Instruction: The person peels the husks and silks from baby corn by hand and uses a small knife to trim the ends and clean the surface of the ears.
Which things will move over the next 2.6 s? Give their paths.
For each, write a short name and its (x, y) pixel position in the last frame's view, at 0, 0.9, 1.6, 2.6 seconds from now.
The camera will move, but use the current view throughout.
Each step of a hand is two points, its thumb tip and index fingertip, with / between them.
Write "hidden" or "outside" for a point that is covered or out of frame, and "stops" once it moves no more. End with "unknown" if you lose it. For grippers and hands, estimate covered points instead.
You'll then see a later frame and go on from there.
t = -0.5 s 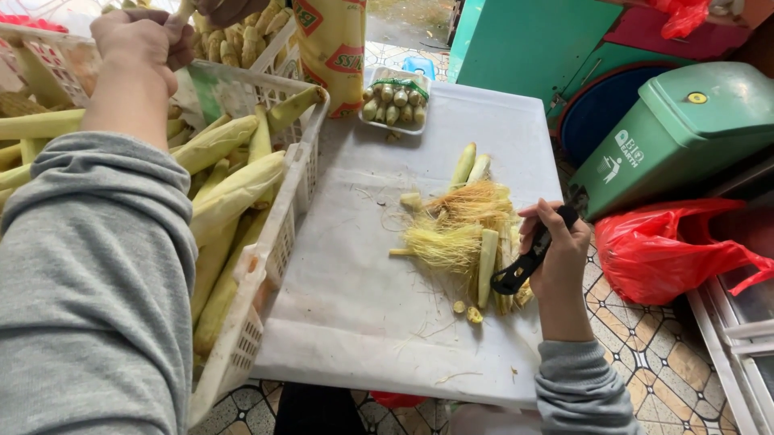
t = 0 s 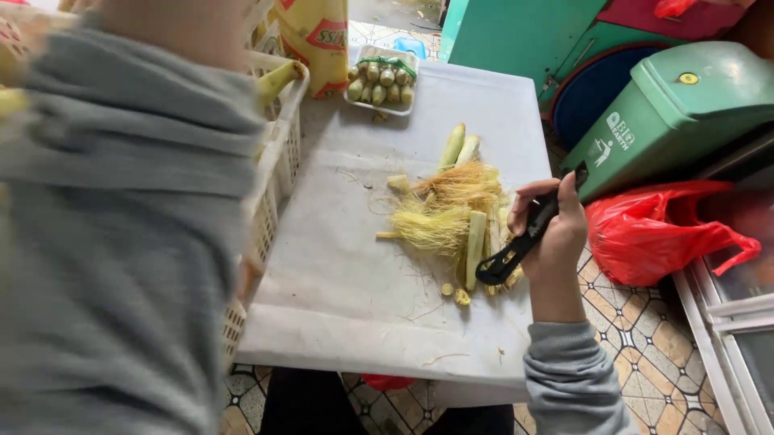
black utility knife: (531, 232) (526, 218) (502, 202) (486, 236)
baby corn ear in green husk: (282, 45) (435, 111) (473, 149) (456, 179)
right hand: (568, 176)/(523, 194) (559, 170)/(521, 200) (469, 173)/(474, 157) (461, 207)/(466, 190)

